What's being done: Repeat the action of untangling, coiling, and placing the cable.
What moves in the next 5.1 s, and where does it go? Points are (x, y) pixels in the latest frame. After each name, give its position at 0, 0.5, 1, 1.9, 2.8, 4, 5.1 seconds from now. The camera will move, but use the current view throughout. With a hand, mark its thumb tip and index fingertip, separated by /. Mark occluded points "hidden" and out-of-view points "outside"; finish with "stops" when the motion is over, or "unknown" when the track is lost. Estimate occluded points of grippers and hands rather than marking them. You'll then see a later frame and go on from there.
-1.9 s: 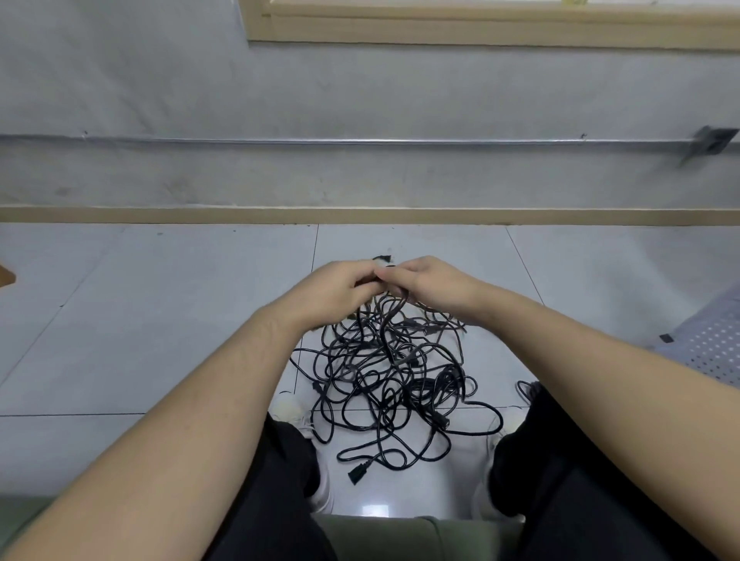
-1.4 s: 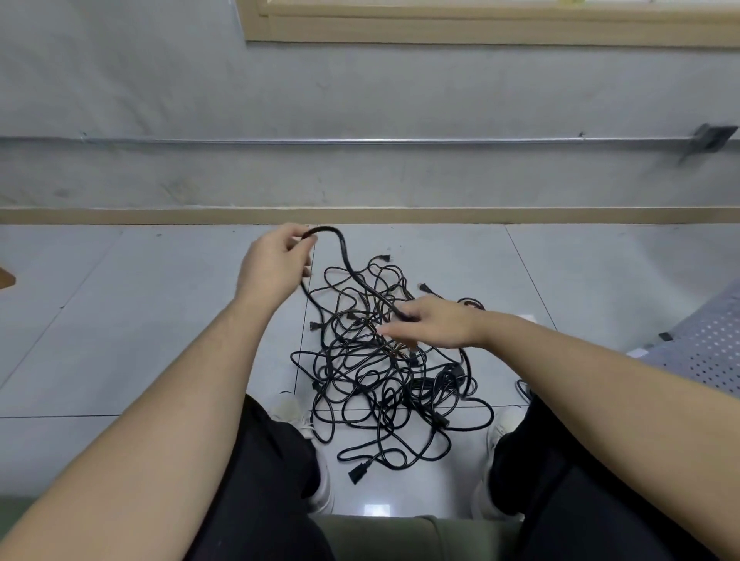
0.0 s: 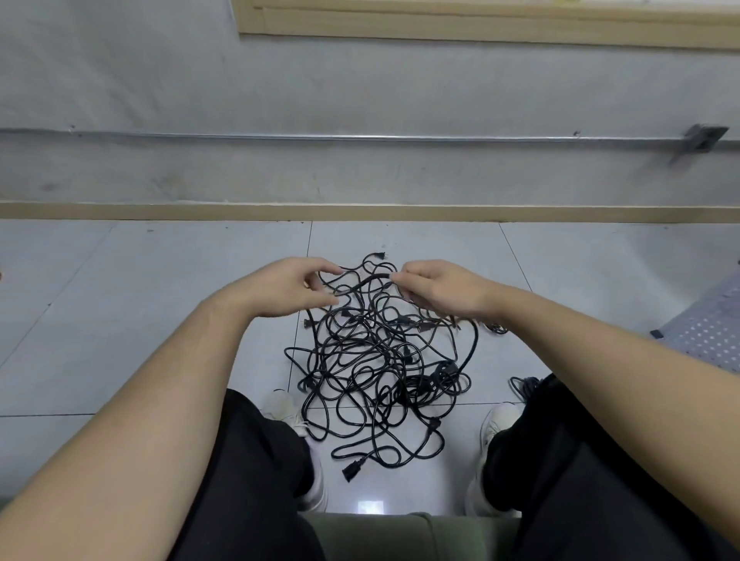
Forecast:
thick black power cable: (382, 276) (376, 260) (395, 271) (415, 294) (400, 272) (390, 254) (368, 322)
left hand: (336, 296)/(343, 272) (341, 247)/(322, 269) (395, 283)/(392, 283) (346, 232)/(349, 215) (393, 267)/(396, 243) (458, 371)/(449, 390) (320, 210)/(372, 237)
right hand: (391, 272)/(407, 295) (402, 309)/(431, 326) (393, 262)/(413, 286) (425, 291)/(447, 301) (411, 270)/(409, 290) (392, 208)/(416, 244) (418, 323)/(426, 333)

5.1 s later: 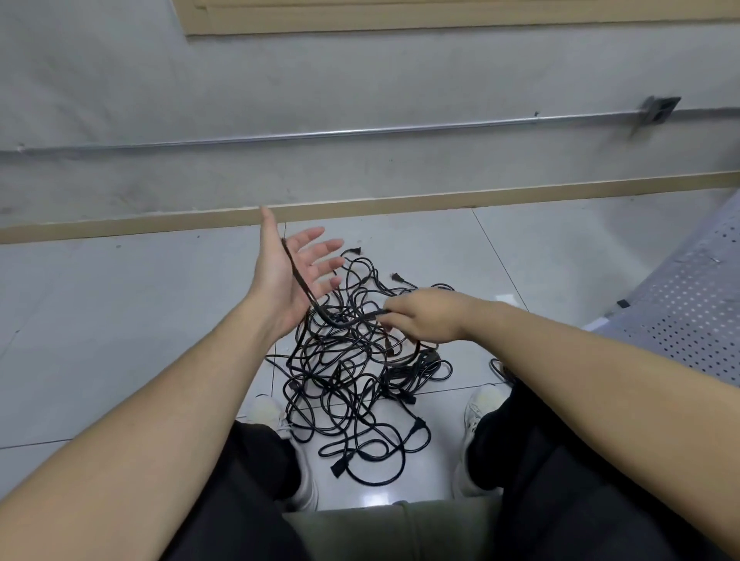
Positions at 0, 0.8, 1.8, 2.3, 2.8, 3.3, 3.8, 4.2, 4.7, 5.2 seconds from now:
thick black power cable: (330, 319) (371, 261) (402, 286) (399, 279) (399, 272) (454, 304) (399, 257) (379, 245) (394, 243) (406, 231)
left hand: (267, 211)/(326, 234) (386, 291)/(392, 306) (378, 363)/(378, 349) (380, 370)/(371, 364) (378, 330)/(379, 345) (369, 321)/(372, 342) (335, 289)/(346, 303) (344, 253)/(362, 269) (365, 252)/(366, 268) (418, 258)/(423, 274)
right hand: (380, 316)/(390, 324) (405, 247)/(390, 254) (387, 314)/(397, 326) (391, 291)/(400, 308) (389, 282)/(392, 299) (393, 345)/(369, 330) (395, 362)/(383, 342) (404, 261)/(408, 263) (424, 232)/(415, 248) (429, 206)/(436, 222)

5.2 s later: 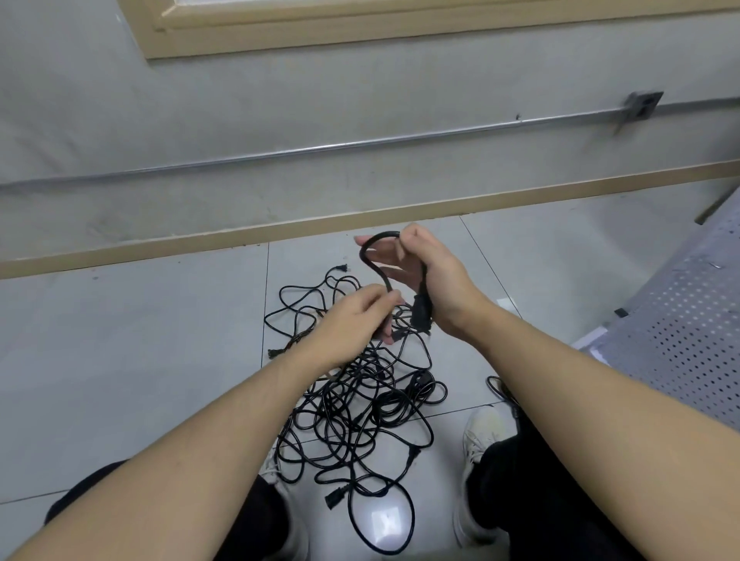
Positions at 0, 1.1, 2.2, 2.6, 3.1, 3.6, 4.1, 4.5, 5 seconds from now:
thick black power cable: (376, 264) (397, 277) (404, 277) (404, 288) (340, 264) (306, 269) (319, 292) (364, 287) (377, 269)
left hand: (392, 290)/(399, 307) (390, 286)/(406, 285) (412, 292)/(418, 284) (416, 307)/(434, 285) (350, 243)/(346, 215) (304, 248)/(308, 222) (319, 245)/(328, 234) (377, 265)/(375, 266) (377, 294)/(389, 294)
right hand: (398, 236)/(406, 255) (410, 219)/(401, 252) (426, 230)/(416, 243) (419, 235)/(414, 251) (354, 324)/(339, 345) (359, 302)/(379, 327) (374, 296)/(415, 301) (385, 268)/(399, 280) (391, 249)/(397, 256)

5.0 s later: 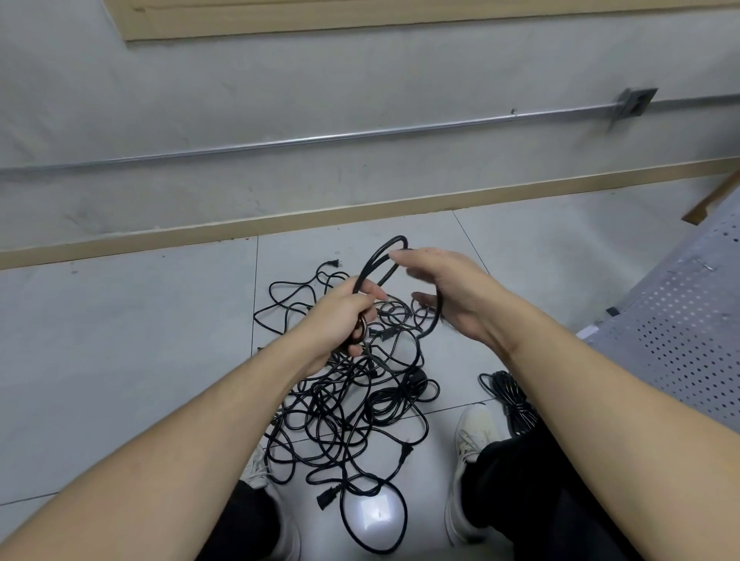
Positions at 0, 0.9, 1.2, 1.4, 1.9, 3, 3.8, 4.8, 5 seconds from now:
thick black power cable: (372, 272) (381, 270) (381, 279) (381, 282) (373, 288) (367, 277) (380, 288) (393, 291) (379, 292)
left hand: (372, 297)/(385, 297) (392, 300)/(403, 302) (390, 326)/(392, 316) (400, 331)/(403, 328) (400, 298)/(417, 288) (361, 248)/(388, 290) (405, 302)/(371, 335) (420, 318)/(430, 319) (402, 290)/(412, 298)
right hand: (387, 252)/(394, 258) (412, 231)/(420, 248) (413, 230)/(412, 246) (414, 226)/(409, 243) (422, 220)/(382, 249) (370, 278)/(374, 297) (402, 233)/(407, 259) (418, 216)/(432, 251) (427, 218)/(383, 259)

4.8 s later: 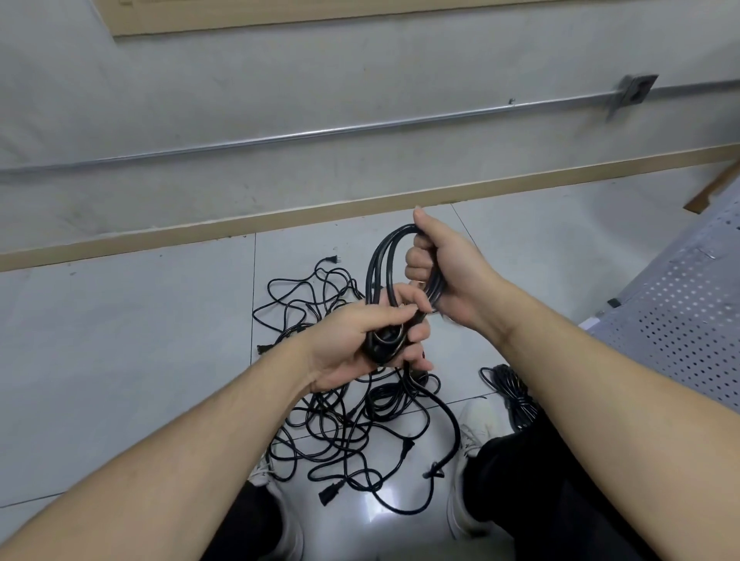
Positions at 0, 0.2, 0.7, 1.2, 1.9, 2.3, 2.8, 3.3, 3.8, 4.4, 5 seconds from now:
thick black power cable: (388, 287) (375, 288) (291, 258) (263, 242) (368, 291) (371, 287) (382, 282) (383, 291) (375, 294) (296, 258) (280, 245)
left hand: (417, 314)/(427, 315) (398, 285)/(408, 294) (297, 242)/(305, 248) (294, 245)/(306, 249) (367, 246)/(388, 324) (390, 291)/(384, 336) (386, 274)/(385, 334) (392, 292)/(402, 338) (419, 333)/(435, 322) (306, 249)/(314, 216) (319, 258)/(330, 223)
right hand: (413, 209)/(429, 245) (422, 212)/(379, 254) (358, 296)/(378, 329) (350, 332)/(368, 352) (361, 259)/(387, 272) (367, 265)/(399, 229) (397, 227)/(423, 238) (398, 238)/(405, 241) (397, 230)/(410, 245) (344, 308)/(326, 300) (348, 338)/(386, 342)

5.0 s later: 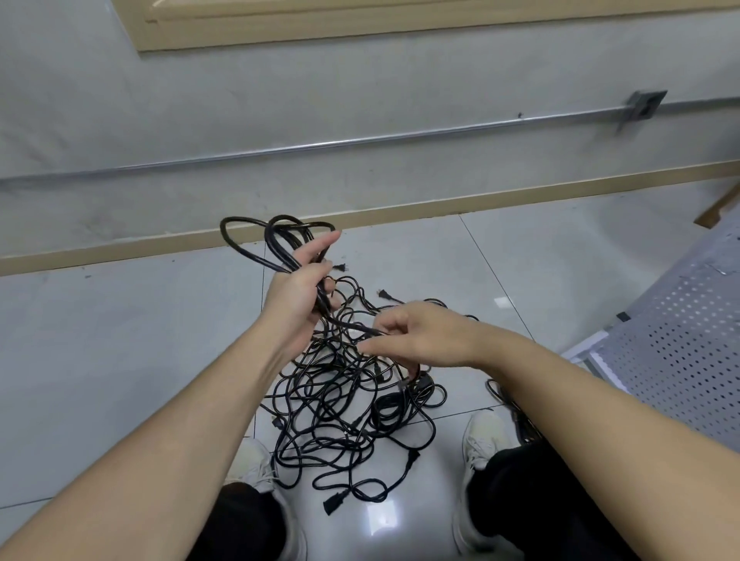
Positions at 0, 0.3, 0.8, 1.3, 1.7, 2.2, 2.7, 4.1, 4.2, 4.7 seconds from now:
thick black power cable: (295, 254) (330, 259) (358, 276) (352, 268) (352, 272) (345, 264) (351, 277) (388, 296) (391, 298) (397, 294)
left hand: (331, 268)/(343, 233) (359, 268)/(382, 261) (401, 292)/(372, 336) (393, 309)/(366, 287) (385, 312)/(386, 289) (388, 296)/(366, 278) (369, 307)/(386, 295) (386, 349)/(409, 338) (392, 354)/(419, 337) (396, 349)/(416, 307)
right hand: (359, 346)/(396, 351) (377, 320)/(400, 336) (388, 299)/(394, 296) (390, 284)/(407, 266) (379, 293)/(383, 290) (400, 278)/(405, 296) (398, 290)/(394, 292) (411, 249)/(406, 264) (408, 251)/(419, 247) (410, 242)/(424, 218)

